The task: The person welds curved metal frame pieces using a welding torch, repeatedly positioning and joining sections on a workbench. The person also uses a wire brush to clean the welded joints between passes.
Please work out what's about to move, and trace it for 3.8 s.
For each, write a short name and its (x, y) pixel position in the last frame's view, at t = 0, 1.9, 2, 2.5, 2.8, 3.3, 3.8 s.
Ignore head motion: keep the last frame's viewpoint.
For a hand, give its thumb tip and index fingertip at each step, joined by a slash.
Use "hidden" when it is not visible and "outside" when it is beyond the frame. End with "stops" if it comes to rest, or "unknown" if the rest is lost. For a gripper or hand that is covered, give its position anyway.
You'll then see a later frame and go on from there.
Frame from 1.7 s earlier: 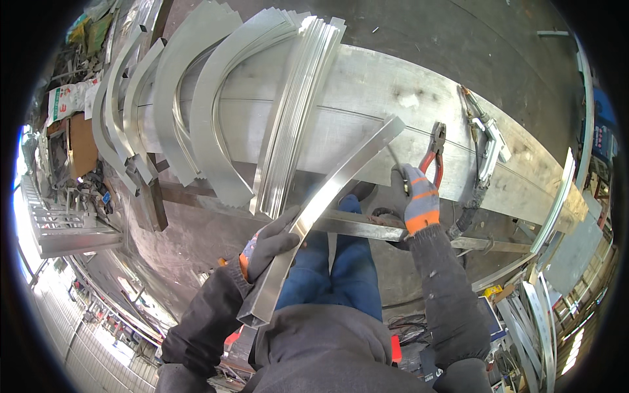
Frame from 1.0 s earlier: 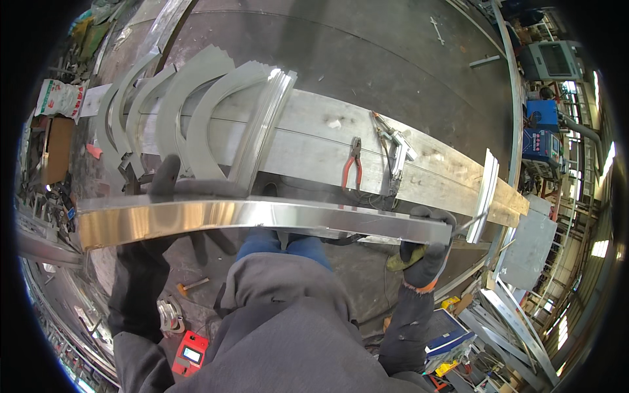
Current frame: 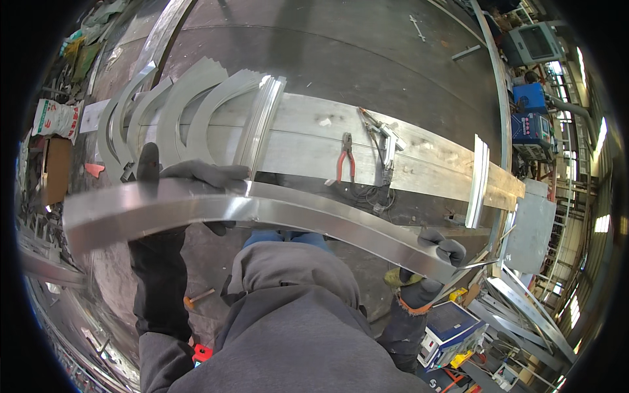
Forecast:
curved rectangular steel tube: (258, 207) (302, 128) (305, 132) (317, 131) (316, 130) (327, 118) (331, 116)
silver welding gun with cable: (389, 138) (389, 138) (389, 138) (389, 138) (392, 138) (375, 151) (346, 178)
yellow-green handled screwdriver: (411, 276) hidden (403, 191) (415, 156) stops
left hand: (145, 147)/(225, 171) (303, 186)/(308, 190) (304, 176)/(312, 183) (313, 181)/(320, 187) (311, 181)/(319, 192) (316, 179)/(325, 188) (317, 177)/(325, 185)
right hand: (432, 278)/(444, 240) (366, 210)/(365, 204) (401, 183)/(405, 183) (393, 168)/(400, 167) (389, 165)/(394, 163) (373, 192)/(371, 189) (361, 224)/(353, 221)

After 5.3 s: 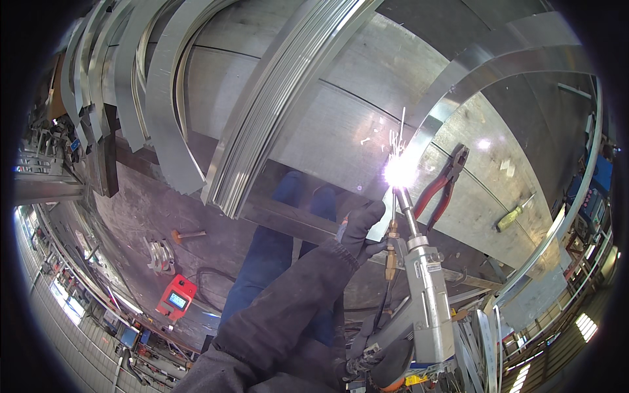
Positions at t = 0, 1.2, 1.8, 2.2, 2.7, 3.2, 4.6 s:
curved rectangular steel tube: (452, 96) (439, 91) (454, 65) (455, 69) (459, 69) (464, 63) (465, 62)
silver welding gun with cable: (428, 287) (432, 290) (472, 252) (458, 261) (444, 274) (443, 267) (442, 265)
left hand: (379, 203)/(392, 213) (379, 234)/(367, 216) (397, 181)/(382, 165) (397, 179)/(391, 169) (398, 180)/(392, 178) (399, 181)/(393, 179) (395, 182)/(391, 173)
right hand: (402, 331)/(391, 304) (411, 337)/(398, 311) (428, 299)/(396, 276) (417, 312)/(397, 290) (418, 326)/(398, 303) (415, 325)/(400, 292) (419, 319)/(384, 303)

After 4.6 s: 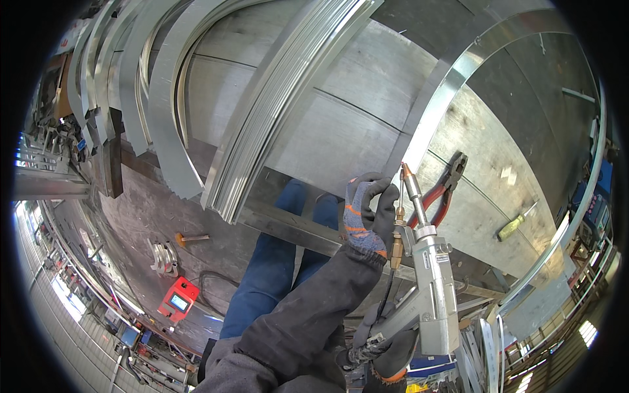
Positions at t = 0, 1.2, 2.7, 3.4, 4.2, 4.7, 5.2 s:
curved rectangular steel tube: (462, 67) (458, 70) (439, 92) (437, 92) (276, 165) (348, 207) (460, 342)
silver welding gun with cable: (432, 275) (437, 294) (425, 297) (419, 299) (501, 190) (507, 192) (512, 192)
left hand: (391, 191)/(387, 181) (393, 190)/(386, 185) (476, 53)/(457, 30) (478, 53)/(455, 29) (287, 154)/(281, 143) (334, 191)/(360, 178) (428, 258)/(427, 274)
right hand: (411, 329)/(379, 312) (404, 339)/(381, 328) (393, 333)/(377, 329) (387, 331)/(374, 329) (494, 223)/(490, 213) (488, 258)/(498, 232) outside

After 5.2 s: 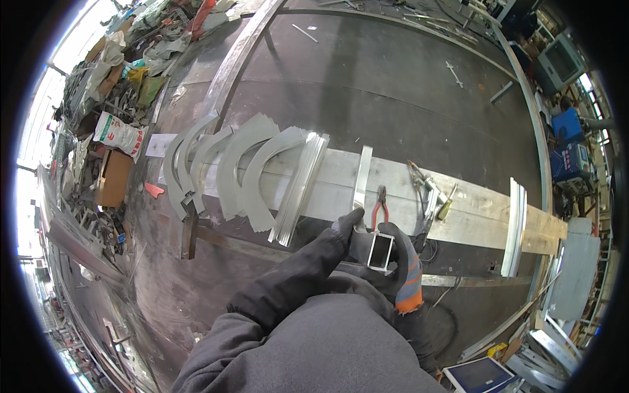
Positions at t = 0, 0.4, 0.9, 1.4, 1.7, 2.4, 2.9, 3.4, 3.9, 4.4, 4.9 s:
curved rectangular steel tube: (360, 201) (347, 210) (291, 235) (284, 279) (293, 281) (295, 275) (299, 272) (313, 268) (337, 231) (296, 204) (307, 203)
red-handled pliers: (380, 204) (380, 204) (380, 204) (380, 204) (381, 206) (355, 264) (352, 270) (344, 280) (287, 292) (350, 284) (351, 296)
left hand: (361, 209)/(370, 222) (347, 198)/(354, 212) (255, 202)/(251, 202) (265, 264)/(256, 265) (280, 269)/(269, 268) (280, 260)/(275, 259) (281, 258)/(277, 254) (300, 273)/(293, 259) (319, 265)/(323, 264) (299, 213)/(313, 229) (311, 213)/(314, 229)
right hand: (362, 272)/(386, 226) (347, 281)/(352, 253) (377, 254)/(380, 230) (376, 223)/(393, 215) (375, 224)/(390, 216) (351, 284)/(360, 274) (360, 273)/(357, 277) (342, 292)/(345, 265) (306, 300)/(302, 277) (346, 294)/(350, 282) (345, 305)/(350, 292)

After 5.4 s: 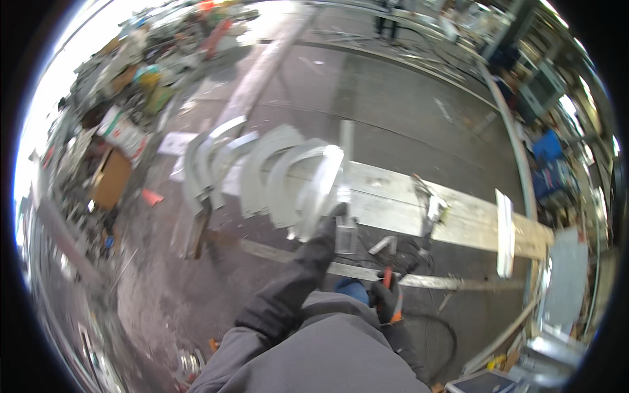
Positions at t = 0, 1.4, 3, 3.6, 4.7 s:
curved rectangular steel tube: (344, 195) (401, 203) (379, 192) (377, 195) (383, 197)
silver welding gun with cable: (433, 202) (433, 202) (435, 210) (459, 208) (408, 164)
red-handled pliers: (388, 273) (451, 225) (456, 218) stops
left hand: (338, 206)/(345, 218) (378, 225)/(372, 203) (379, 218)/(376, 217) (379, 224)/(374, 224) (383, 226)/(374, 224)
right hand: (378, 284)/(378, 275) (452, 214)/(459, 204) (424, 236)/(433, 230) (484, 242)/(473, 244) (422, 180)/(401, 199)

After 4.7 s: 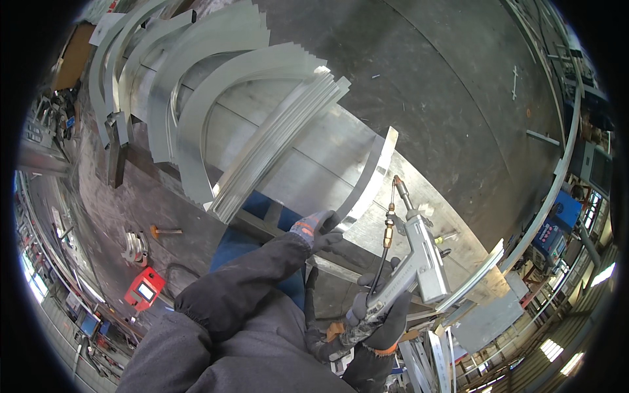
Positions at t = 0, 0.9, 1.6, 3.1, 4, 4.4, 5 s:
silver welding gun with cable: (424, 251) (412, 235) (410, 240) (396, 262) (388, 272) (384, 275) (377, 282)
right hand: (417, 294)/(369, 281) (404, 276)/(380, 256) (402, 279)/(363, 271) (385, 298)/(366, 273) (379, 306)/(340, 300) (376, 309)/(340, 301) (368, 312)/(333, 306)

